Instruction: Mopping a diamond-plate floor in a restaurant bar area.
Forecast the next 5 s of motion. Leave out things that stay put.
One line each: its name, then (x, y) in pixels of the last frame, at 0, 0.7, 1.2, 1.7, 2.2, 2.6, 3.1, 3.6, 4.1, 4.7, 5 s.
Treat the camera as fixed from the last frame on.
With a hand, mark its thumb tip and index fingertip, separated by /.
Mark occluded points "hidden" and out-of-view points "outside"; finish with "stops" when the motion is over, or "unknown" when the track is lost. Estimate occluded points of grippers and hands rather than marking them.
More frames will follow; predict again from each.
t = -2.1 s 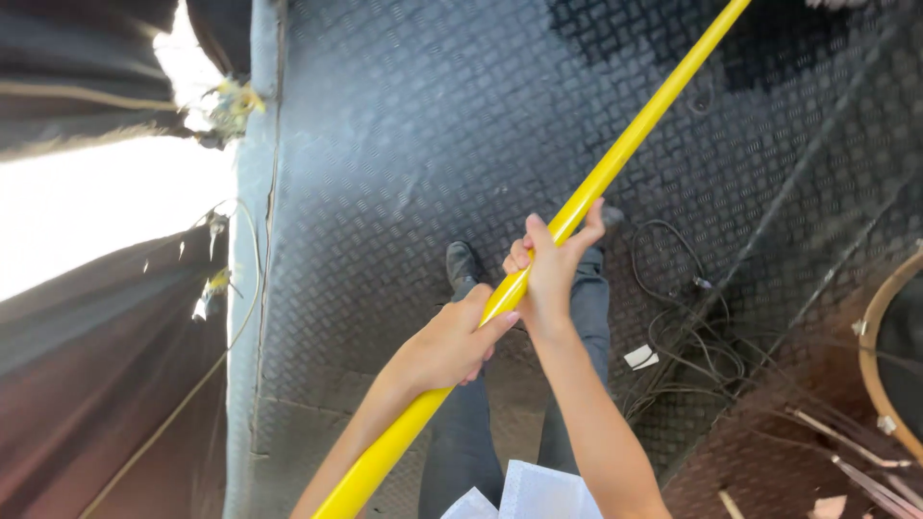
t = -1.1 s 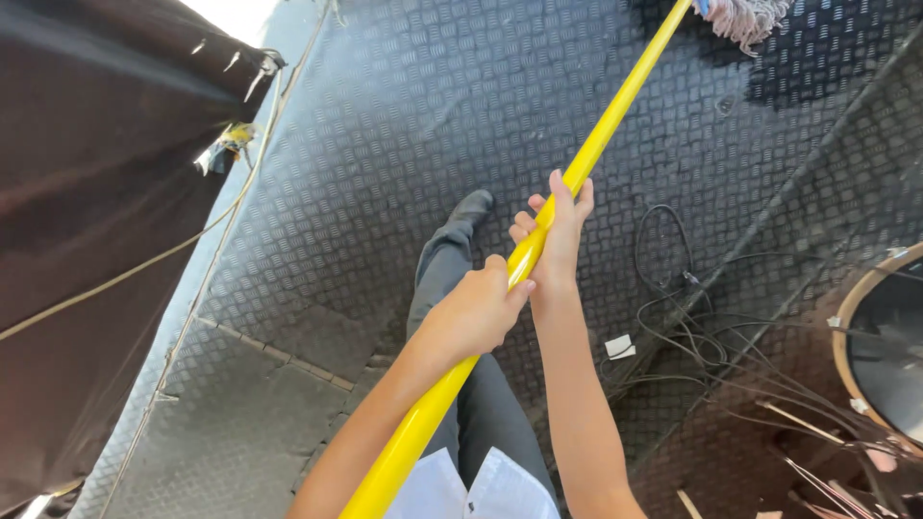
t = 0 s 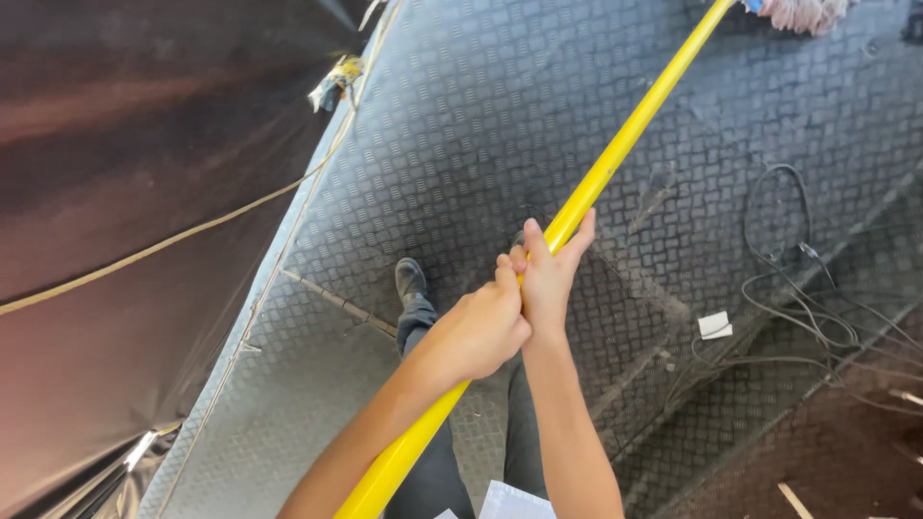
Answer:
yellow-handled string mop: (568, 216) (431, 234) (436, 202) outside outside outside (465, 67) (427, 108) outside outside outside
left hand: (518, 321)/(499, 258) (406, 322)/(382, 279) (405, 294)/(393, 260) (576, 7)/outside outside outside (446, 151)/(415, 109) (418, 211)/(399, 169) outside outside outside
right hand: (530, 224)/(587, 206) (400, 242)/(460, 210) (400, 219)/(466, 189) outside outside outside (426, 88)/(495, 51) (387, 133)/(457, 90) outside outside outside

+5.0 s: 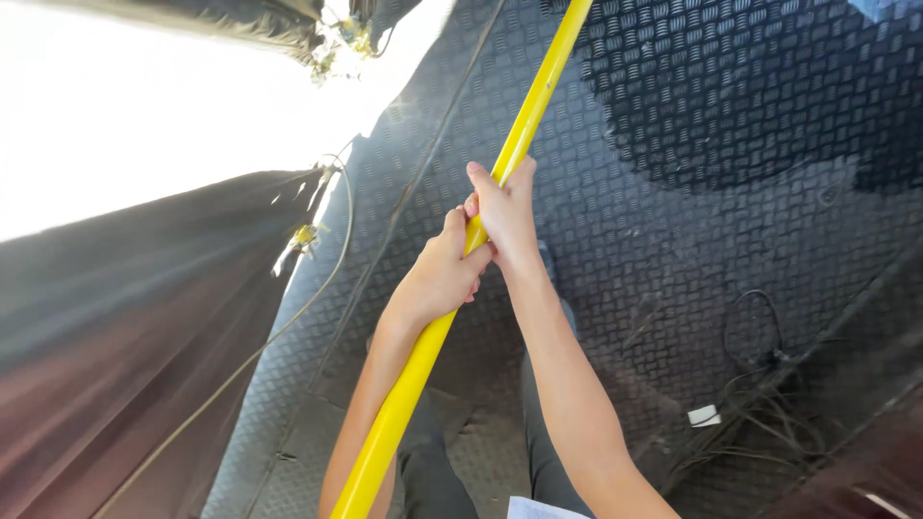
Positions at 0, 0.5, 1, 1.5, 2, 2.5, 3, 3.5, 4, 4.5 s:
yellow-handled string mop: (503, 170) (283, 354) (278, 349) (331, 180) outside (350, 13) (247, 273) (258, 230) (343, 82) (386, 45)
left hand: (493, 245)/(472, 206) (257, 449)/(264, 402) (256, 438)/(261, 402) (315, 268)/(306, 257) (385, 3)/(371, 9) (333, 87)/(331, 79) (218, 373)/(226, 332) (232, 321)/(237, 305) (332, 163)/(322, 161) (384, 125)/(374, 125)
right hand: (473, 164)/(501, 163) (253, 362)/(290, 353) (247, 364)/(282, 353) (298, 201)/(335, 189) outside (320, 33)/(361, 25) (210, 294)/(251, 281) (219, 252)/(261, 242) (313, 107)/(348, 99) (353, 59)/(385, 52)

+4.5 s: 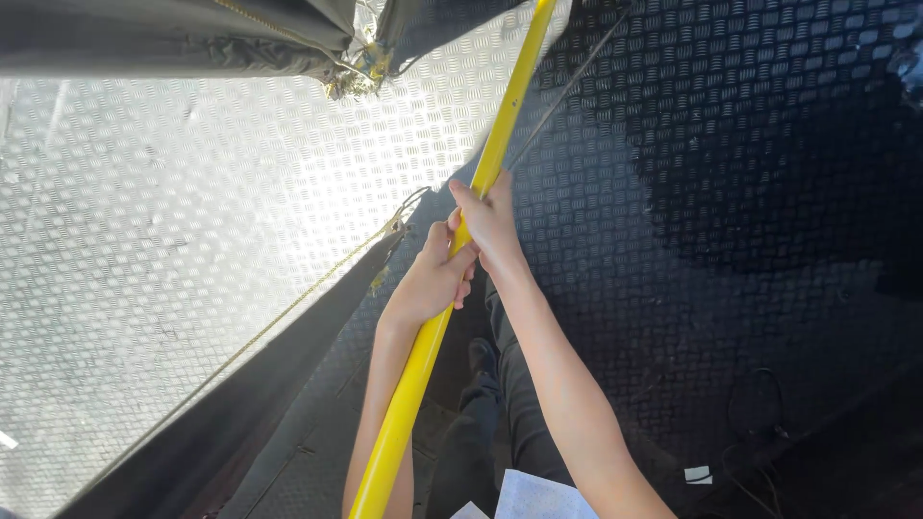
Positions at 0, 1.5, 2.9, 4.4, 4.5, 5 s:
yellow-handled string mop: (483, 180) (607, 507) outside outside outside outside
left hand: (476, 250)/(465, 243) outside/(604, 512) outside outside outside outside
right hand: (454, 184)/(477, 175) outside outside outside outside outside

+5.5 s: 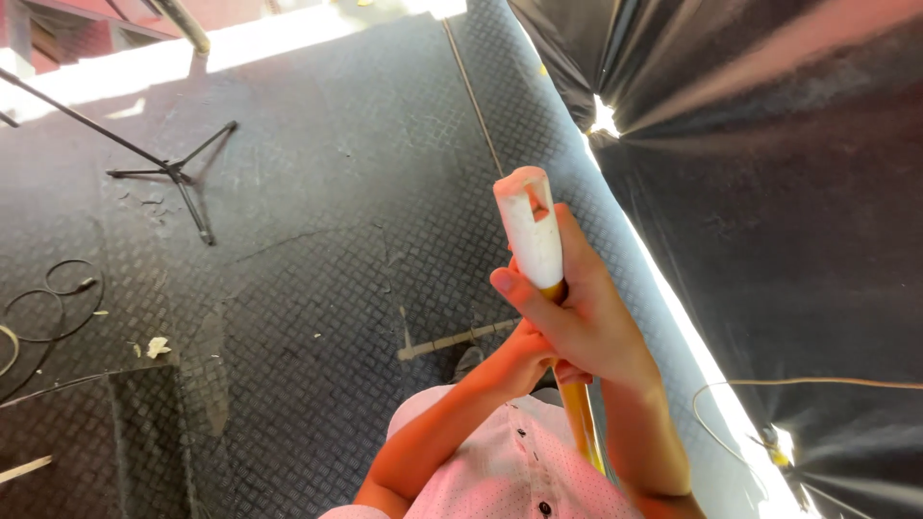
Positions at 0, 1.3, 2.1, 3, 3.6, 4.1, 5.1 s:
yellow-handled string mop: (555, 303) (533, 292) (539, 290) (530, 307) (517, 315) (507, 343) outside
left hand: (582, 340)/(596, 296) (566, 311)/(574, 273) (570, 311)/(577, 292) (564, 324)/(573, 288) (554, 336)/(565, 313) (536, 337)/(548, 352) (338, 486)/(368, 420)
right hand: (498, 279)/(509, 241) (484, 267)/(495, 235) (485, 260)/(497, 207) (475, 275)/(501, 181) (460, 294)/(474, 265) (448, 301)/(463, 278) (233, 459)/(251, 425)

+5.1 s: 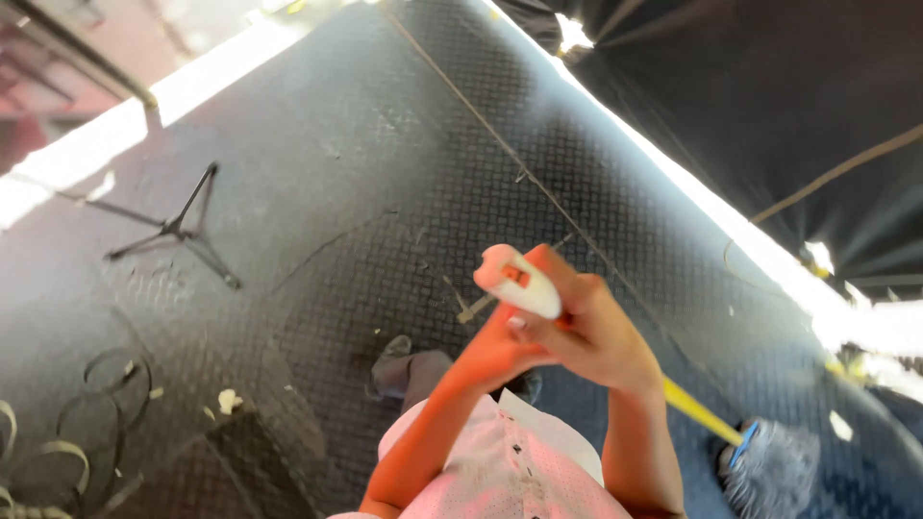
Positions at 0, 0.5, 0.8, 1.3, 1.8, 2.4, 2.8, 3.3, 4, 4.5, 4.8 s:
yellow-handled string mop: (671, 392) (550, 331) (579, 349) (568, 259) (565, 233) (707, 263) outside (899, 242) (585, 124) (500, 156) (454, 124)
left hand: (568, 345)/(562, 289) (410, 283)/(440, 261) (397, 367)/(452, 327) (421, 233)/(421, 233) (421, 207)/(432, 199) (595, 234)/(613, 224) (866, 185)/(873, 198) (775, 173)/(776, 186) (506, 58)/(519, 73) (460, 153)/(452, 177) (396, 123)/(397, 125)
right hand: (515, 314)/(514, 285) (390, 290)/(410, 281) (391, 322)/(409, 322) (374, 236)/(382, 234) (395, 179)/(411, 175) (543, 212)/(562, 212) (777, 176)/(790, 183) (693, 173)/(716, 172) (460, 69)/(488, 59) (386, 66)/(401, 52) (337, 5)/outside

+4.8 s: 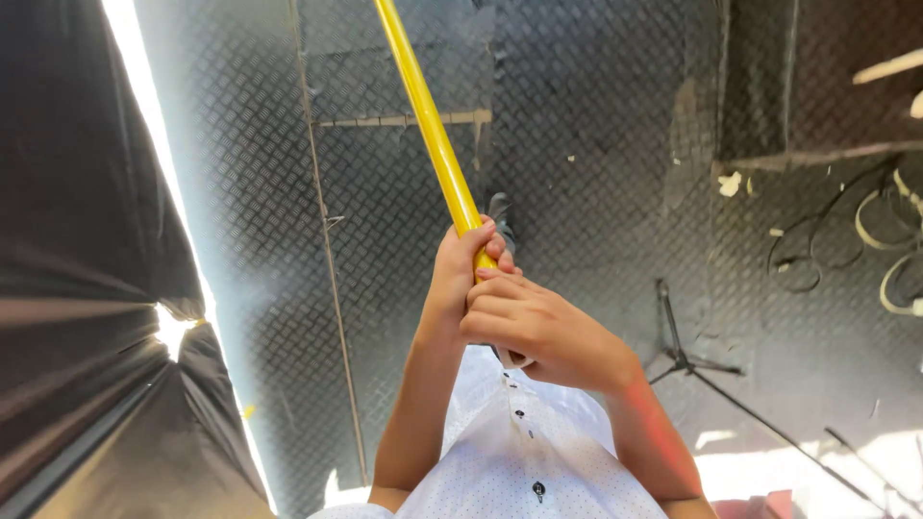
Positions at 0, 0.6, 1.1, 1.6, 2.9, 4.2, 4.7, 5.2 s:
yellow-handled string mop: (437, 144) (382, 76) (379, 66) (403, 56) (410, 138) outside (401, 101) (463, 238)
left hand: (488, 219)/(483, 226) (446, 137)/(478, 152) (409, 104)/(419, 117) (419, 45)/(425, 58) (417, 98)/(415, 113) outside/(409, 4) (424, 81)/(423, 97) (483, 220)/(474, 235)
right hand: (495, 352)/(482, 342) (342, 270)/(339, 229) (374, 127)/(393, 66) (390, 60)/(409, 43) (397, 141)/(416, 118) outside (394, 109)/(424, 82) (458, 266)/(488, 238)

